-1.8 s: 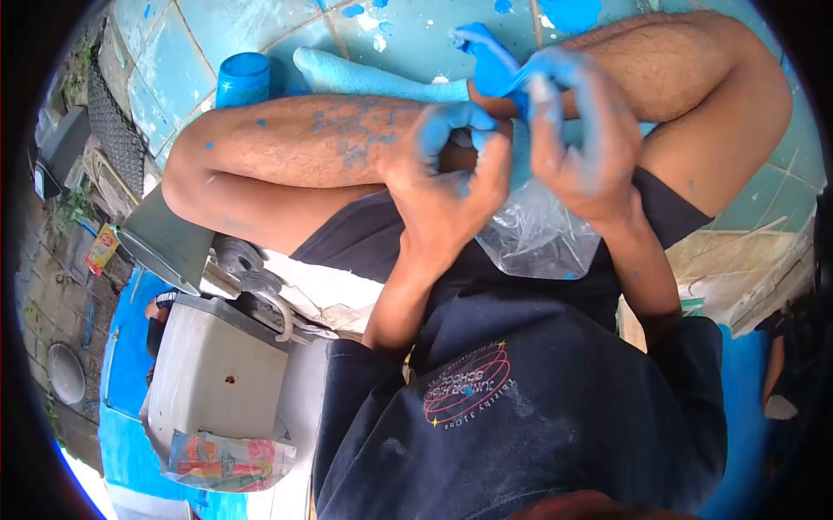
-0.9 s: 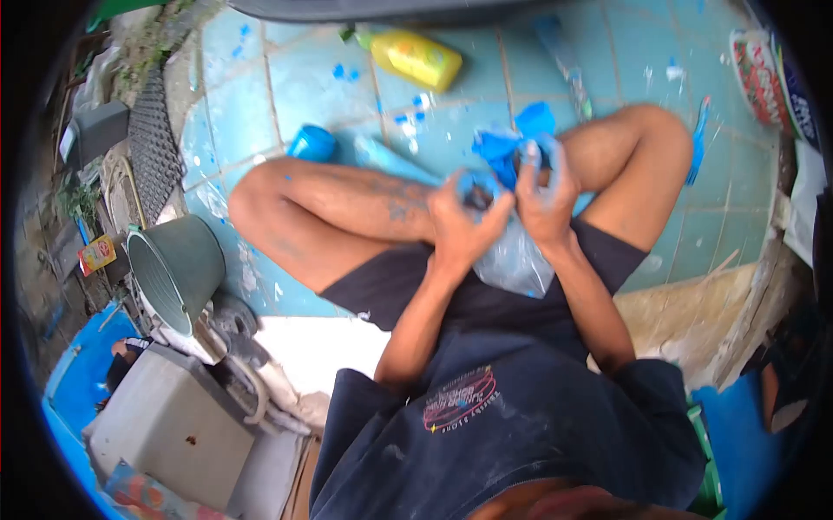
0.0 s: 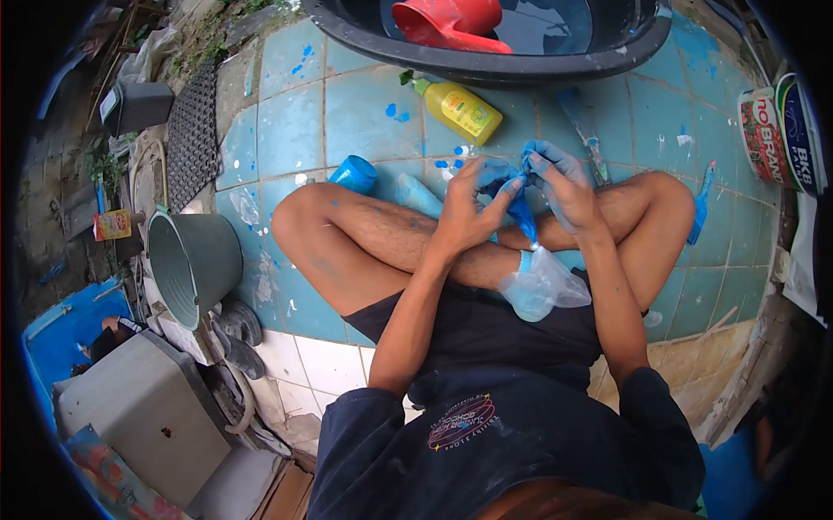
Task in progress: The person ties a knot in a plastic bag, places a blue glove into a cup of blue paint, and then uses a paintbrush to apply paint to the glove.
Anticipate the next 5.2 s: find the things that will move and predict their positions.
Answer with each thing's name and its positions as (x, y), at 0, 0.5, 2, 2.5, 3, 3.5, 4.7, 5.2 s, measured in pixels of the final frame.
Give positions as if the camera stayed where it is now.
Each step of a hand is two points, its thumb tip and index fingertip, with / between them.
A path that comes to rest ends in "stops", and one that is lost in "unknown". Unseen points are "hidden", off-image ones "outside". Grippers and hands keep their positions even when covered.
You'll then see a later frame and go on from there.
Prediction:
knotted clear plastic bag with blue paint: (523, 218) (531, 221) (558, 224) (557, 225) (550, 225) (556, 233) (548, 236) (546, 242)
left hand: (517, 186)/(515, 177) (507, 176)/(505, 174) (502, 178)/(501, 181) (494, 166)/(500, 170) (496, 162)/(498, 163) (504, 171)/(502, 167) (488, 156)/(487, 157) (467, 155)/(477, 159)
right hand: (536, 155)/(520, 152) (513, 182)/(508, 170) (520, 189)/(513, 180) (515, 185)/(506, 182) (509, 179)/(507, 180) (514, 182)/(508, 175) (499, 183)/(498, 175) (493, 187)/(495, 185)

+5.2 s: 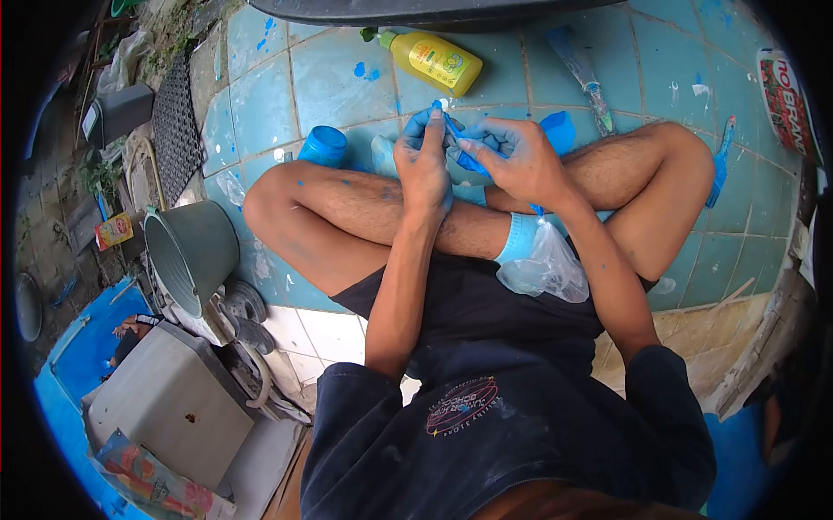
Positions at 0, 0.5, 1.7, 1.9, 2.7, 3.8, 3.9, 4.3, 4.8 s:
knotted clear plastic bag with blue paint: (536, 208) (525, 207) (508, 194) (510, 195) (514, 193) (514, 193) (514, 193) (507, 194) (507, 194)
left hand: (434, 111)/(448, 115) (438, 106)/(454, 109) (469, 124)/(476, 125) (472, 122)/(477, 122) (463, 118)/(481, 120) (457, 115)/(476, 120) (456, 116)/(477, 121) (460, 117)/(466, 119) (465, 119)/(472, 122)
right hand: (468, 147)/(473, 143) (470, 144)/(471, 146) (478, 131)/(480, 121) (482, 125)/(479, 117) (491, 121)/(481, 121) (486, 118)/(476, 125) (492, 116)/(479, 124) (483, 124)/(473, 118) (482, 126)/(481, 124)

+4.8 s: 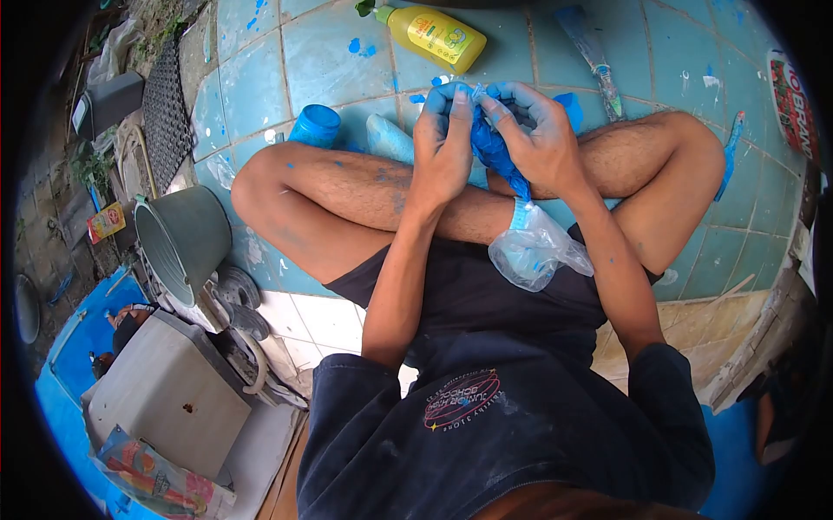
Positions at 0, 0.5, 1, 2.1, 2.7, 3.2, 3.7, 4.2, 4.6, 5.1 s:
left hand: (469, 97)/(476, 100) (472, 98)/(478, 103) (479, 102)/(485, 100) (455, 98)/(468, 101) (464, 98)/(471, 101) (475, 102)/(477, 103) (483, 103)/(487, 100) (471, 105)/(480, 107) (470, 102)/(475, 104) (485, 104)/(479, 98)
right hand: (488, 104)/(486, 103) (487, 105)/(487, 104) (491, 98)/(488, 103) (536, 65)/(521, 67) (488, 106)/(484, 94) (489, 101)/(486, 98) (503, 88)/(494, 91) (567, 53)/(549, 61) (527, 68)/(528, 51) (496, 99)/(491, 94)

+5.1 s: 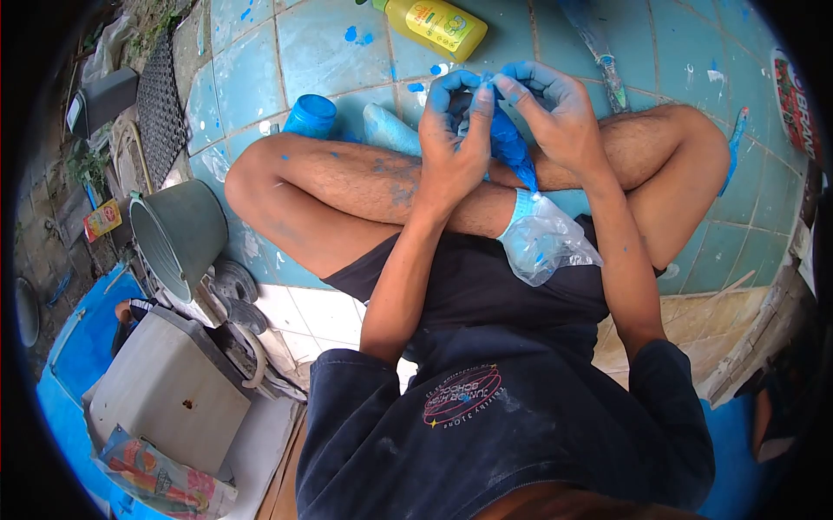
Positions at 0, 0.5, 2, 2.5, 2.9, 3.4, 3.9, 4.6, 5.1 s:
knotted clear plastic bag with blue paint: (522, 166) (527, 154) (526, 118) (542, 103) (506, 102) (504, 103) (489, 120) (485, 108) (496, 122)
left hand: (488, 92)/(481, 86) (512, 104)/(502, 88) (515, 140)/(505, 128) (507, 124)/(510, 127) (472, 108)/(468, 102) (462, 92)/(470, 116) (457, 90)/(454, 84) (472, 91)/(462, 83) (470, 100)/(464, 78)
right hand: (499, 87)/(493, 82) (531, 66)/(527, 64) (535, 56)/(520, 70) (583, 34)/(571, 52) (491, 117)/(493, 71) (521, 97)/(518, 94) (496, 123)/(483, 120) (496, 109)/(487, 103) (509, 106)/(497, 101)

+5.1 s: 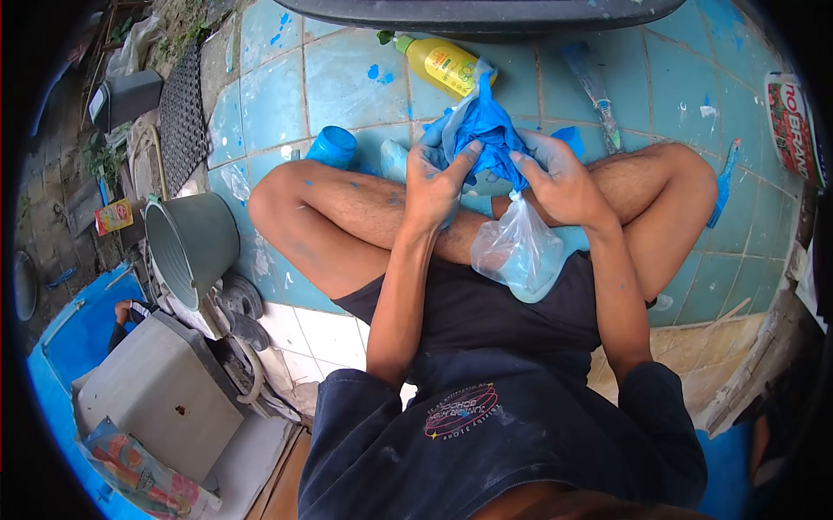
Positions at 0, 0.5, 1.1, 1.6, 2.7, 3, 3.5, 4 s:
knotted clear plastic bag with blue paint: (500, 164) (500, 170) (502, 174) (500, 177) (506, 179) (503, 179) (508, 181) (515, 177)
left hand: (479, 144)/(474, 123) (491, 145)/(495, 144) (493, 148)/(495, 144) (485, 136)/(489, 133) (489, 134)/(483, 117) (492, 135)/(487, 125) (491, 136)/(490, 126) (477, 128)/(467, 112)
right hand: (512, 151)/(502, 146) (504, 154)/(511, 157) (514, 147)/(512, 144) (508, 150)/(514, 144) (505, 140)/(488, 145) (506, 136)/(511, 151) (504, 136)/(493, 152) (524, 124)/(507, 121)

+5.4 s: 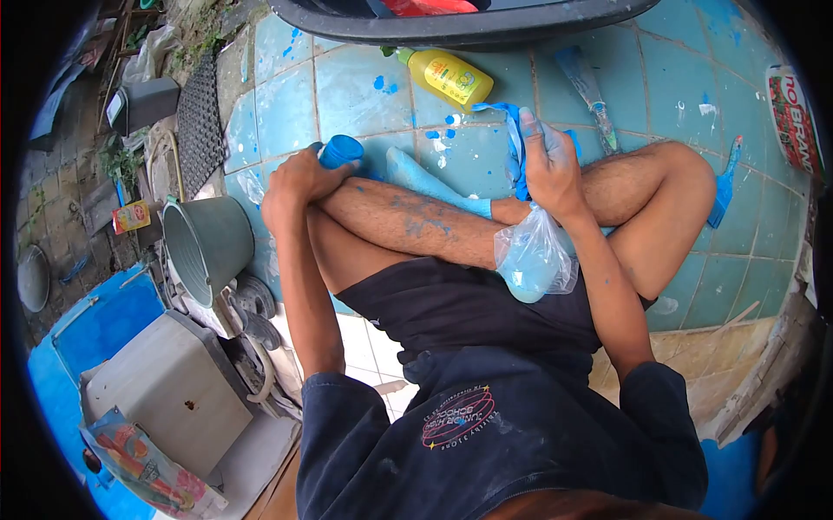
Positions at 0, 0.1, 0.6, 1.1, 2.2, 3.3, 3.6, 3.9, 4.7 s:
knotted clear plastic bag with blue paint: (523, 188) (526, 190) (536, 196) (541, 188) (518, 223) (524, 216) (526, 217) stops
blue paint-covered plastic cup: (340, 153) (343, 152) (332, 110) (383, 120) (444, 136) (452, 140) (455, 140) (458, 139) (468, 143)
left hand: (349, 165)/(315, 152) (360, 166)/(329, 153) (363, 133)/(326, 97) (320, 137)/(342, 118) (386, 100)/(424, 101) (398, 100)/(434, 107) (402, 100)/(436, 108) (404, 102)/(434, 111) (416, 99)/(448, 109)
right hand: (522, 114)/(515, 154) (529, 114)/(517, 153) (516, 117)/(509, 130) (529, 115)/(522, 145) (491, 150)/(489, 169) (496, 154)/(492, 177) (494, 161)/(484, 163) (499, 150)/(490, 159) (505, 161)/(505, 174)

